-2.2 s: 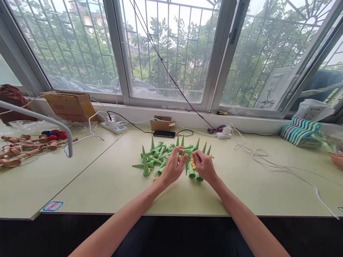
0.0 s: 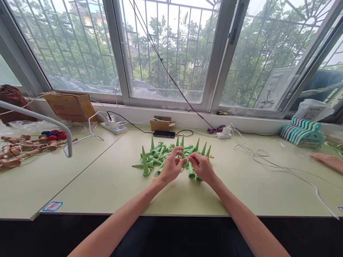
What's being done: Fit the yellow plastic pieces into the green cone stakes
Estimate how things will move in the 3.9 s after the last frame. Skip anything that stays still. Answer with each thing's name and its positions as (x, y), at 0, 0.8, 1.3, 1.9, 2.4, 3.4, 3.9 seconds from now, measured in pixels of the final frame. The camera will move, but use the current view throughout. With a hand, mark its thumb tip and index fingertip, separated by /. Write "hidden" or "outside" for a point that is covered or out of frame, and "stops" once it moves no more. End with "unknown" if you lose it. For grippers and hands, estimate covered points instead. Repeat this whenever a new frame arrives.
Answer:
left hand: (187, 158)/(184, 151) (188, 157)/(183, 147) (184, 151)/(183, 157) (187, 154)/(185, 158) (189, 157)/(186, 155) (186, 161)/(187, 157) (188, 162)/(188, 157)

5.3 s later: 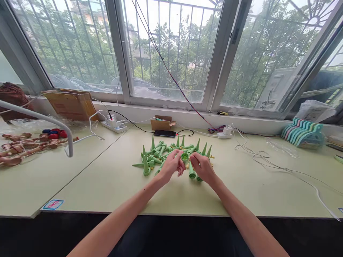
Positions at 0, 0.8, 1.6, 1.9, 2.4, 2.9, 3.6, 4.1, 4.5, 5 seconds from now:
left hand: (185, 151)/(184, 156) (186, 152)/(184, 154) (188, 158)/(184, 151) (189, 159)/(184, 151) (189, 160)/(188, 156) (183, 150)/(185, 154) (189, 154)/(187, 158) (190, 158)/(185, 154) (190, 161)/(186, 155) (189, 163)/(187, 159)

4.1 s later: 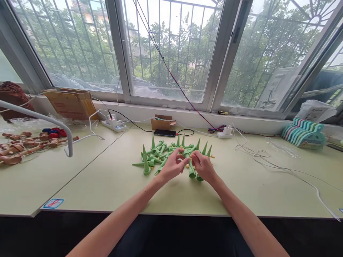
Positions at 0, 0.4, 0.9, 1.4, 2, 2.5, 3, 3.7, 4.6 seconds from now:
left hand: (191, 158)/(185, 154) (190, 161)/(187, 154) (189, 163)/(188, 158) (188, 162)/(189, 163) (191, 163)/(192, 156) (187, 151)/(185, 155) (189, 155)/(187, 154) (188, 161)/(188, 149) (185, 153)/(188, 159)

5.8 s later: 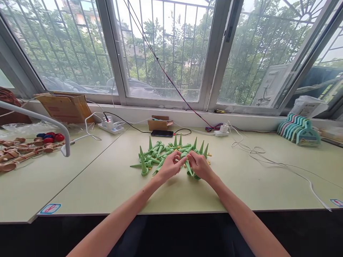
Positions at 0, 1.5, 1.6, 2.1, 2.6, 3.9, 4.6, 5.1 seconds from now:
left hand: (188, 157)/(183, 159) (187, 160)/(183, 158) (187, 160)/(183, 158) (187, 160)/(183, 158) (186, 160)/(183, 158) (184, 157)/(182, 156) (185, 160)/(186, 161) (182, 152)/(180, 151)

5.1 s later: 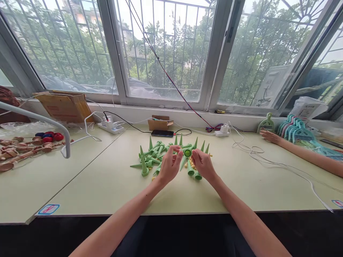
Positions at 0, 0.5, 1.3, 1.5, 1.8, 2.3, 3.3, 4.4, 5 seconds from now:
left hand: (182, 152)/(181, 151) (184, 151)/(183, 167) (188, 156)/(185, 160) (188, 157)/(187, 158) (188, 158)/(187, 158) (188, 158)/(187, 158) (187, 159)/(184, 160) (185, 161)/(190, 156) (187, 154)/(184, 157)
right hand: (193, 151)/(195, 161) (191, 154)/(193, 162) (190, 154)/(190, 159) (190, 154)/(190, 160) (189, 154)/(190, 160) (190, 155)/(191, 161) (187, 157)/(190, 162) (190, 154)/(192, 164) (189, 154)/(193, 163)

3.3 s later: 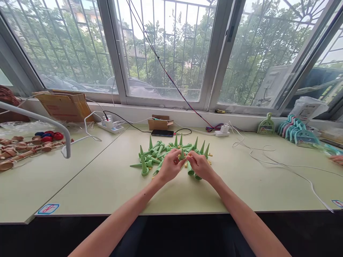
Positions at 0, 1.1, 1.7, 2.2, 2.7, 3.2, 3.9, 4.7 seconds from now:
left hand: (187, 159)/(184, 160) (185, 161)/(190, 156) (187, 153)/(184, 157) (188, 157)/(184, 155) (186, 159)/(184, 154) (186, 160)/(185, 158) (187, 162)/(186, 164) (180, 148)/(181, 160)
right hand: (187, 157)/(190, 162) (190, 154)/(192, 163) (189, 154)/(194, 163) (189, 155)/(191, 162) (189, 156)/(192, 162) (190, 155)/(193, 163) (190, 153)/(195, 166) (192, 152)/(195, 162)

